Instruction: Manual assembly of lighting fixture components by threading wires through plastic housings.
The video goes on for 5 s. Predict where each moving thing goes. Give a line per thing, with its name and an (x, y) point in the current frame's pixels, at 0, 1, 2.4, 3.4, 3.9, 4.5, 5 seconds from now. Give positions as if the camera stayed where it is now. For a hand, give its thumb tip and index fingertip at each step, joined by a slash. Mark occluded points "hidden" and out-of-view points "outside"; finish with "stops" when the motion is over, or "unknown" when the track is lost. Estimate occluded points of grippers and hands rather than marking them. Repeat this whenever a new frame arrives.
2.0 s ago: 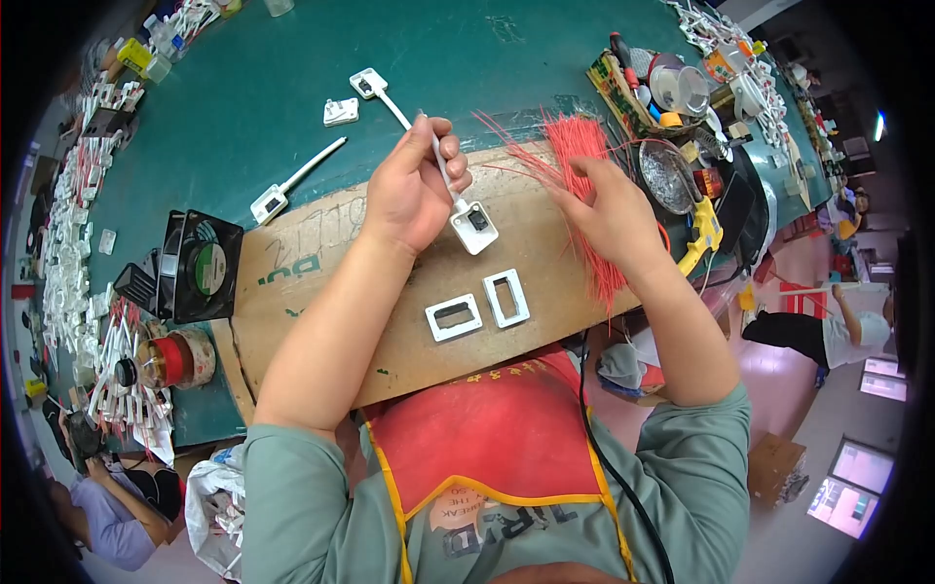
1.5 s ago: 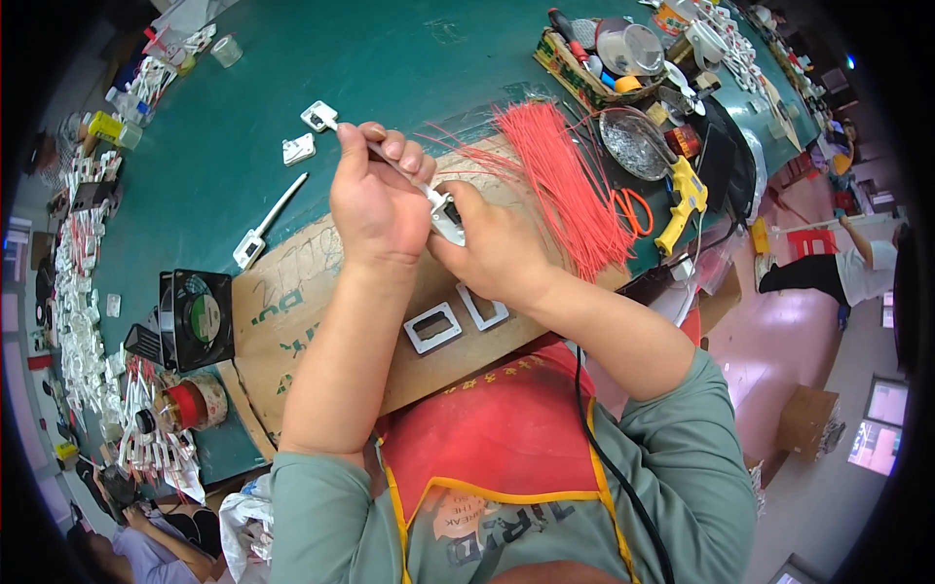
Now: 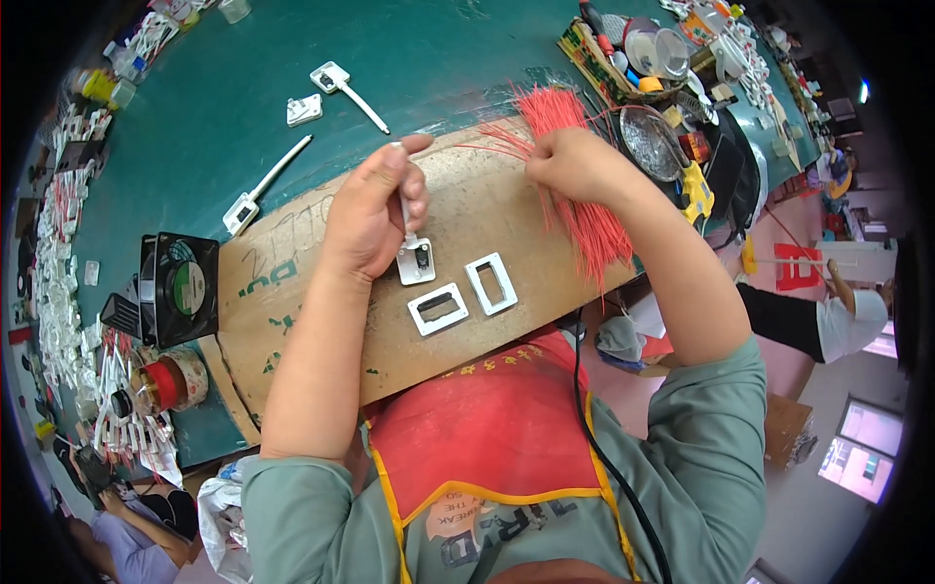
pair of thin red wires: (532, 149) (462, 46) (453, 51) (394, 94) (404, 84) (408, 110) (420, 110)
left hand: (396, 147)/(424, 145) (442, 174)/(458, 160) (438, 177)/(450, 155) (400, 177)/(401, 148) (405, 178)/(407, 151) (413, 187)/(422, 170) (437, 180)/(447, 171)
right hand: (534, 168)/(543, 174) (470, 40)/(466, 46) (454, 57)/(455, 59) (425, 149)/(425, 144) (412, 138)/(413, 137) (415, 139)/(413, 143) (430, 129)/(419, 133)

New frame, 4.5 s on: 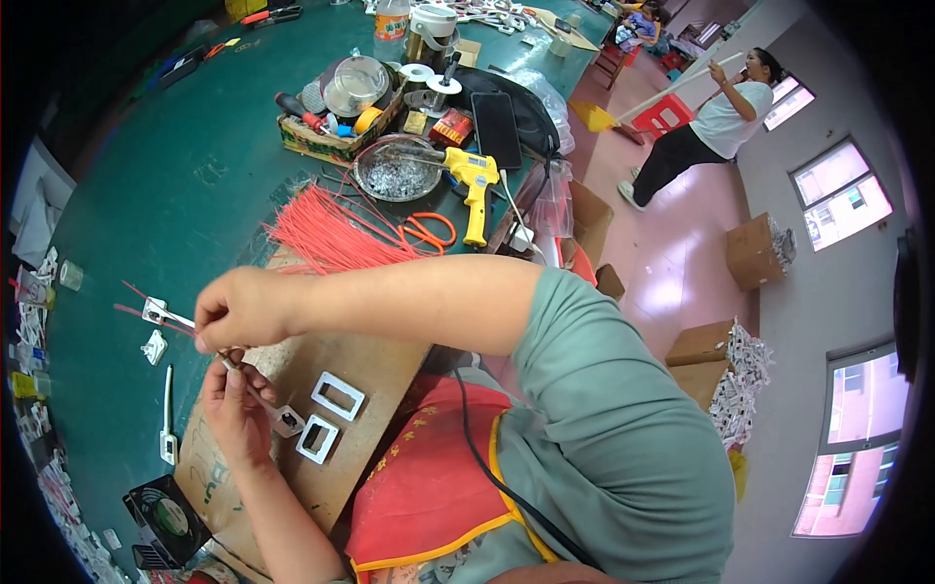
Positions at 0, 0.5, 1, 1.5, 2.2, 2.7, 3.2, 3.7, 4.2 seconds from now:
white plastic housing with tube stem: (267, 406) (268, 403) (225, 399) (212, 408) (184, 416) hidden hidden hidden hidden
pair of thin red wires: (187, 331) (197, 319) (159, 367) (153, 386) (98, 382) hidden hidden hidden hidden
left hand: (233, 373)/(235, 352) (242, 357)/(246, 343) (175, 369)/(180, 364) (165, 383)/(165, 381) (111, 397)/(119, 379) (118, 577)/outside (55, 447)/(46, 442) (156, 354)/(147, 339) (80, 396)/(72, 397)
right hand: (201, 349)/(208, 347) (207, 332)/(210, 334) (257, 394)/(254, 375) (245, 411)/(249, 400) (337, 265)/(343, 249) (371, 239)/(386, 227) (369, 242)/(383, 234) (378, 237)/(382, 232) (393, 256)/(403, 257)

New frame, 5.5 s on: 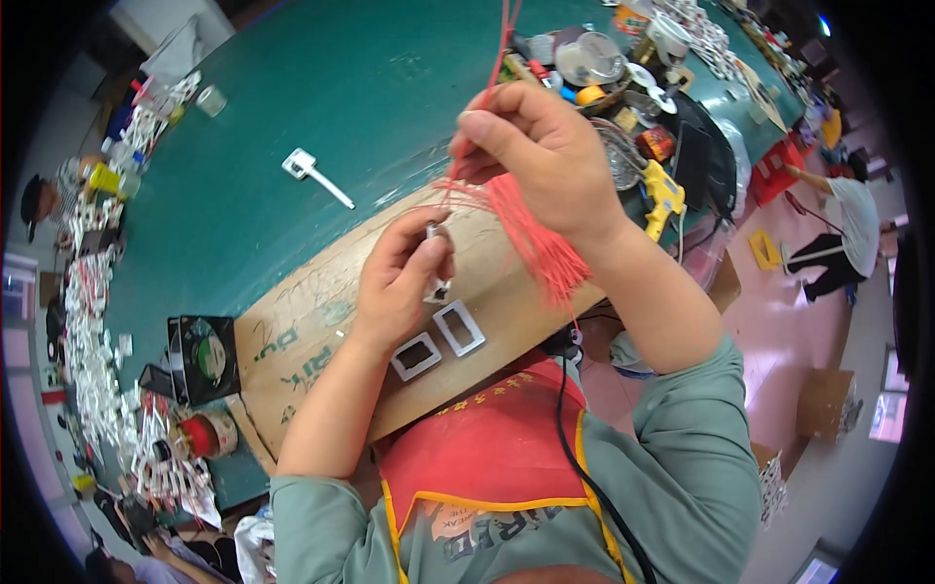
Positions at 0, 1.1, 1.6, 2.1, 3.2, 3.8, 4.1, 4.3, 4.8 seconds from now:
white plastic housing with tube stem: (437, 272) (436, 273) (436, 275) (436, 275) (434, 284) hidden hidden hidden (429, 240)
pair of thin red wires: (486, 96) (477, 104) (477, 104) (434, 122) (433, 117) (424, 115) (474, 125) (494, 131) (487, 143)
left hand: (438, 244)/(445, 212) (441, 249)/(447, 215) (440, 249)/(446, 212) (443, 244)/(449, 206) (441, 238)/(450, 214) (446, 236)/(458, 223) (439, 233)/(454, 226) (444, 237)/(457, 225) (445, 242)/(453, 234)
right hand: (476, 117)/(469, 120) (466, 134)/(464, 133) (468, 137)/(468, 132) (434, 160)/(435, 146) (422, 136)/(420, 128) (420, 155)/(409, 149) (446, 195)/(437, 196) (451, 198)/(441, 196) (444, 182)/(439, 178)

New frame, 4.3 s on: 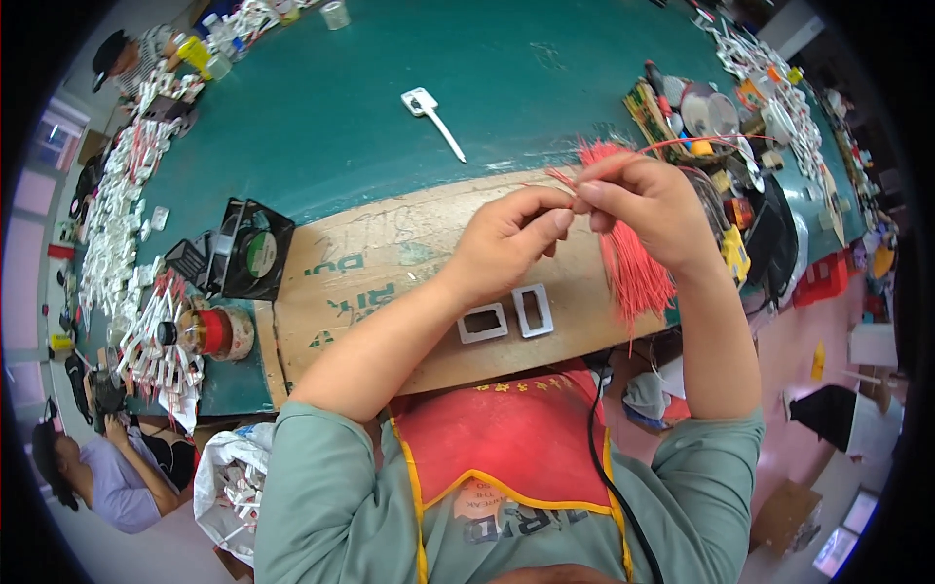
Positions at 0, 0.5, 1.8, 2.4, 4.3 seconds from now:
white plastic housing with tube stem: hidden (550, 216) (510, 255) (475, 203) hidden
pair of thin red wires: (649, 147) (639, 154) (557, 173) (444, 126) (145, 199)
left hand: (567, 219)/(577, 214) (561, 225)/(566, 221) (553, 208)/(546, 206) (489, 145)/(466, 153) (147, 228)/(144, 230)
right hand: (593, 187)/(579, 182) (595, 171)/(584, 166) (564, 169)/(556, 162) (490, 251)/(500, 233) (654, 234)/(667, 239)

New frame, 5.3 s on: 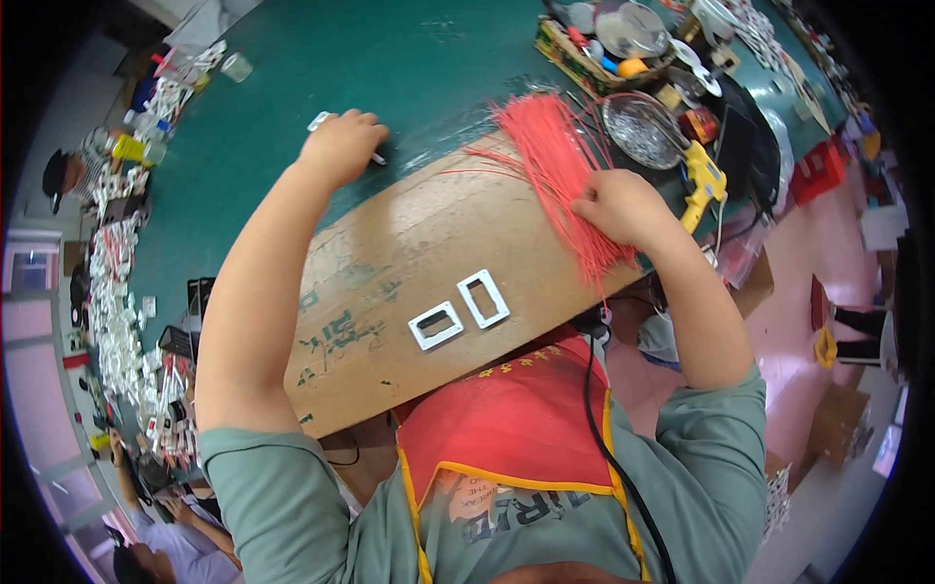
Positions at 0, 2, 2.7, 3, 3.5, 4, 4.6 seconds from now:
white plastic housing with tube stem: (339, 133) (451, 232) stops
pair of thin red wires: hidden (478, 83) (475, 81) (474, 81) (472, 82) (456, 108) (461, 129)
left hand: (358, 146)/(368, 142) (465, 216)/(461, 196) (465, 216)/(463, 196) (467, 216)/(464, 197) (464, 217)/(463, 196) (463, 214)/(462, 196) (458, 211)/(457, 191)
right hand: (584, 205)/(597, 205) (484, 90)/(478, 84) (483, 94)/(477, 85) unknown

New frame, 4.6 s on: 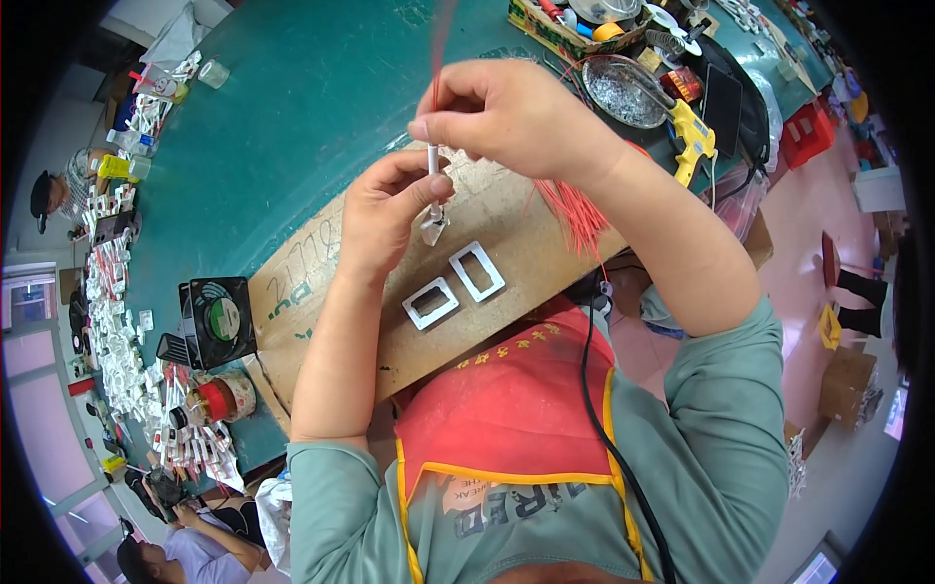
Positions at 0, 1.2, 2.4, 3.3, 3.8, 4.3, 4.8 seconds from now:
white plastic housing with tube stem: (434, 201) (388, 170) (266, 167) hidden hidden hidden hidden
pair of thin red wires: (435, 96) (308, 127) (266, 167) hidden hidden hidden hidden
left hand: (441, 182)/(439, 163) (352, 143)/(346, 138) (193, 130)/(215, 117) (153, 401)/(152, 398) (103, 414)/(95, 407) (263, 381)/(247, 364) (346, 349)/(336, 332)
right hand: (424, 122)/(430, 121) (437, 196)/(436, 186) (564, 186)/(559, 176) (645, 214)/(642, 207) (660, 196)/(656, 175) (754, 152)/(762, 151) (720, 111)/(728, 112)

